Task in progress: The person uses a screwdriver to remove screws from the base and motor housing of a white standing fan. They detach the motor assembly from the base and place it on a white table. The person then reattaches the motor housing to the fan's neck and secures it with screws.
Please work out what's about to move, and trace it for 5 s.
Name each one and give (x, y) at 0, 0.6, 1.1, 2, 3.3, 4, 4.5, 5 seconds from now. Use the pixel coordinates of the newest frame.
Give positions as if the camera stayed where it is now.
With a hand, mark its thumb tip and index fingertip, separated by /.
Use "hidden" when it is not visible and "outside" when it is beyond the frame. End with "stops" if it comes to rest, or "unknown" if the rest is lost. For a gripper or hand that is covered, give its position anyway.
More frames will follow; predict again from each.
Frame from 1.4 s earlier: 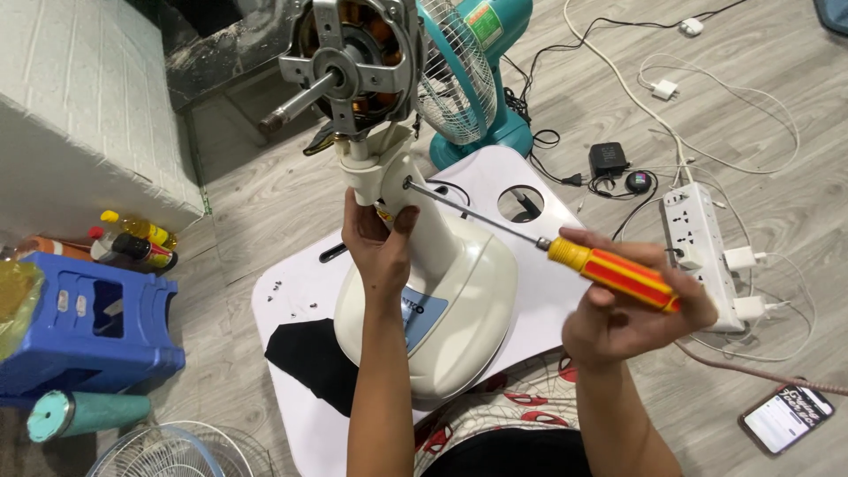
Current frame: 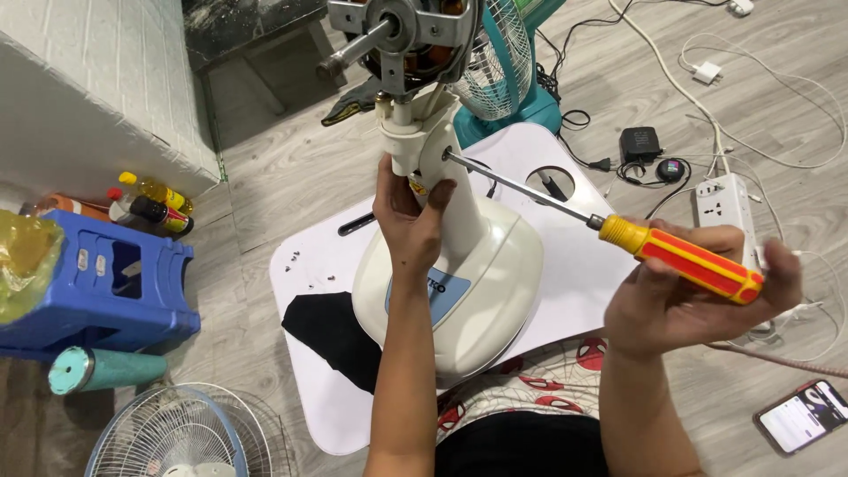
red and yellow screwdriver: (612, 229) (618, 226) (606, 232) (613, 227) (596, 237) (593, 235) (596, 240) (597, 232)
right hand: (678, 259)/(774, 239) (660, 261)/(779, 255) (654, 260)/(757, 260) (651, 254)/(776, 259) (602, 292)/(657, 227) (609, 272)/(655, 242) (617, 277)/(659, 247) (627, 265)/(661, 237)

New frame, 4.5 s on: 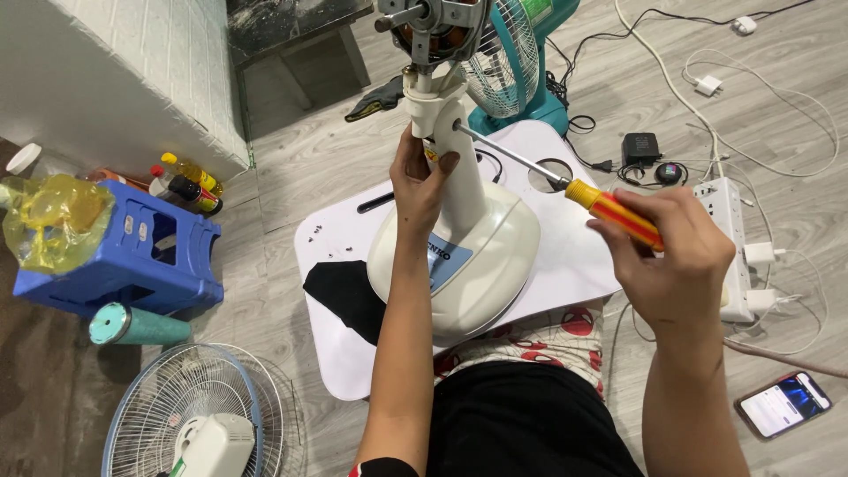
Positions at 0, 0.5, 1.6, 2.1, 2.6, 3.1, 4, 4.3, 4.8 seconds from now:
right hand: (588, 221)/(621, 191) (597, 211)/(623, 184) (599, 188)/(616, 183) (589, 210)/(621, 181) (589, 216)/(617, 191) (581, 215)/(613, 190) (580, 217)/(605, 198) (573, 225)/(599, 202) (574, 218)/(600, 190)

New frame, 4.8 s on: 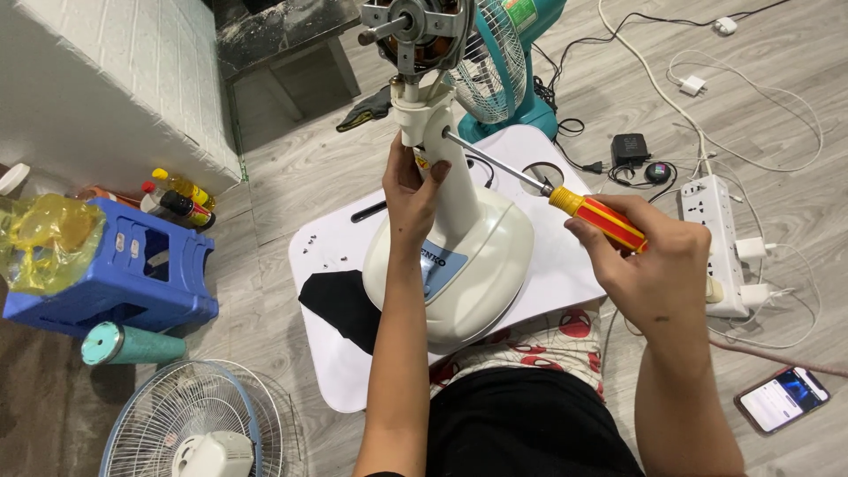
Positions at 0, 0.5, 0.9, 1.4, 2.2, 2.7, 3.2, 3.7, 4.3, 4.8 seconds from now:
red and yellow screwdriver: (554, 193) (552, 190) (546, 197) (548, 191) (547, 199) (529, 219) (493, 263) (403, 268) (356, 263) (364, 262)
left hand: (452, 165)/(420, 120) (451, 163)/(427, 125) (451, 162)/(430, 127) (450, 160)/(431, 130) (448, 165)/(435, 138) (454, 171)/(422, 131) (436, 241)/(426, 214) (406, 267)/(412, 255) (356, 264)/(354, 264) (358, 267)/(360, 263)
right hand: (569, 225)/(593, 197) (569, 219)/(558, 177) (558, 217)/(555, 178) (545, 208)/(553, 201) (554, 227)/(557, 190) (536, 241)/(528, 218) (512, 285)/(498, 259) (446, 304)/(439, 252) (419, 220)/(459, 149) (412, 220)/(460, 144)

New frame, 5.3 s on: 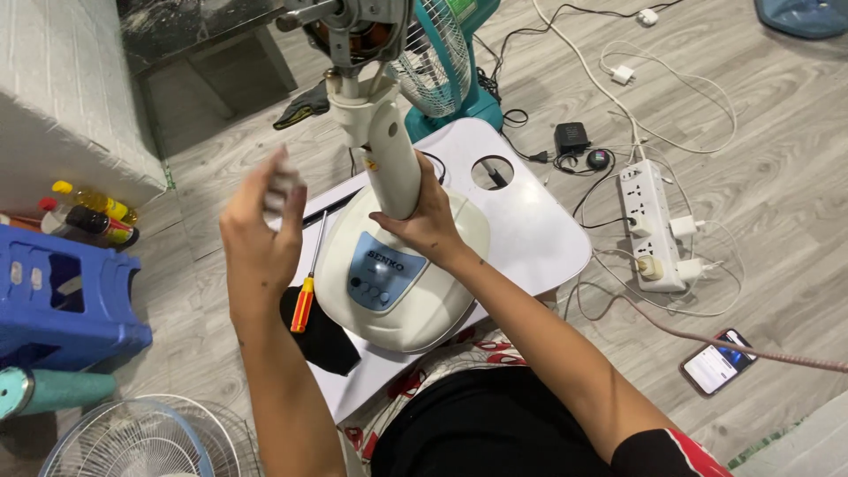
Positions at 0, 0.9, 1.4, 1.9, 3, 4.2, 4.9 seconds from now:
red and yellow screwdriver: (311, 274) (311, 274) (311, 274) (311, 274) (361, 299) (493, 206) (504, 193)
left hand: (303, 182)/(283, 147) (278, 90)/(310, 107) (252, 167)/(240, 145) (267, 177)/(244, 147) (377, 324)/(350, 275) (378, 150)/(352, 124) (388, 149)/(359, 127)
right hand: (360, 219)/(401, 144) (369, 223)/(399, 154) (367, 225)/(401, 156) (367, 228)/(402, 159) (405, 295)/(412, 246) (506, 220)/(498, 169) (499, 208)/(550, 236)

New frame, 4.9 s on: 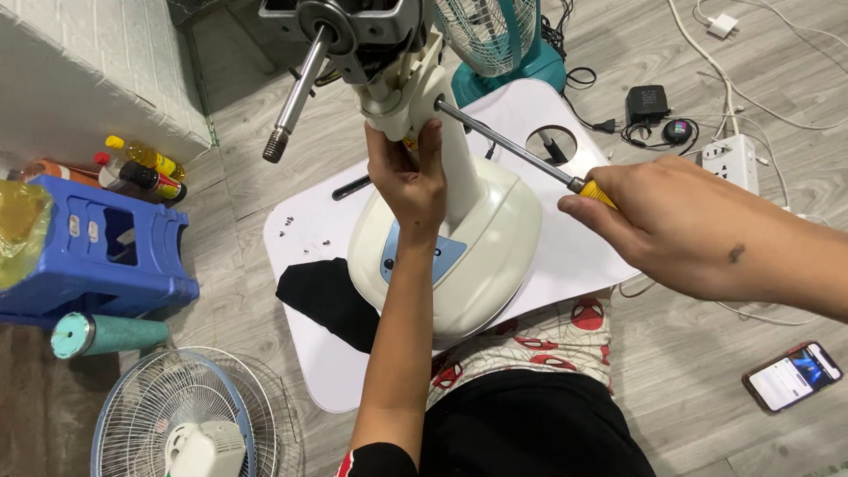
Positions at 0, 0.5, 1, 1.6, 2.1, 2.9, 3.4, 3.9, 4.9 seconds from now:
red and yellow screwdriver: (576, 186) (566, 190) (588, 175) (559, 210) (565, 216) stops
white Senko fan with exposed motor: (449, 170) (453, 168) (439, 164) (435, 141) (438, 160) (435, 156) (441, 167) (461, 158) (439, 155)
left hand: (439, 124)/(407, 97) (442, 122)/(412, 95) (412, 103)/(345, 56) (214, 103)/(337, 147) (142, 115)/(251, 118) (179, 118)/(220, 99) (333, 273)/(339, 266) (348, 334)/(332, 315) (346, 329)/(337, 313)
right hand: (569, 205)/(631, 244) (560, 207)/(606, 249) (576, 202)/(569, 208) (563, 231)/(568, 202) (428, 212)/(467, 121) (418, 214)/(444, 128) (427, 236)/(427, 138) (432, 188)/(443, 130) (398, 198)/(438, 132)

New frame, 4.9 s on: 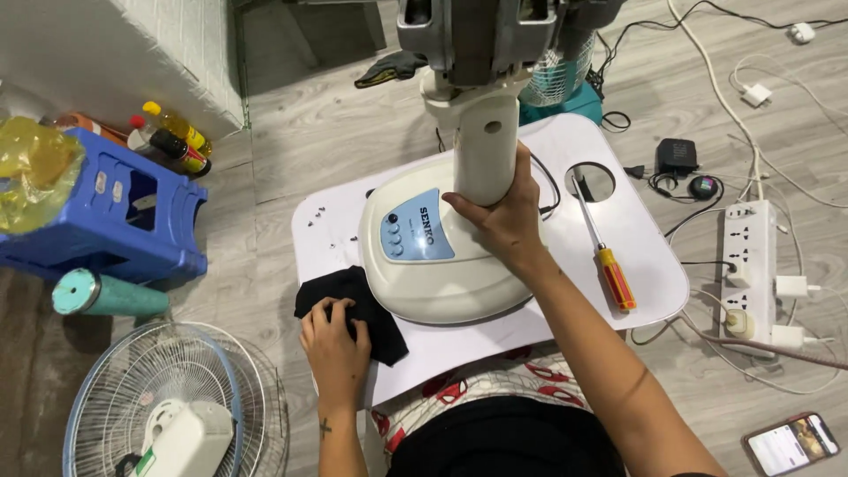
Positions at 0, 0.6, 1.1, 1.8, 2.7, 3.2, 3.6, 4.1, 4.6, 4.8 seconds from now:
white Senko fan with exposed motor: (484, 166) (470, 158) (485, 153) (487, 195) (472, 194) (474, 191) (482, 189) (486, 173) (483, 150) (479, 139)
white motor housing with green label: (188, 441) (188, 441) (188, 441) (188, 441) (166, 455) (149, 403) (161, 362) (128, 380) stops
round white plastic motor cover plate: (163, 419) (163, 419) (163, 419) (163, 419) (163, 419) (163, 419) (163, 419) (179, 409) (169, 443) (133, 434)
left hand: (360, 323)/(353, 306) (335, 67)/outside (401, 77)/outside (212, 261)/(151, 217) (213, 430)/(140, 467) (171, 431)/(130, 446) (143, 436)/(141, 429) (211, 416)/(182, 430) (191, 454)/outside (163, 440)/(136, 463)
right hand: (442, 201)/(494, 143) (459, 206)/(491, 130) (462, 201)/(494, 133) (450, 239)/(494, 183) (470, 201)/(493, 155) (476, 198)/(498, 156) (490, 193)/(504, 164) (453, 194)/(512, 139) (453, 180)/(493, 109) (459, 176)/(468, 111)

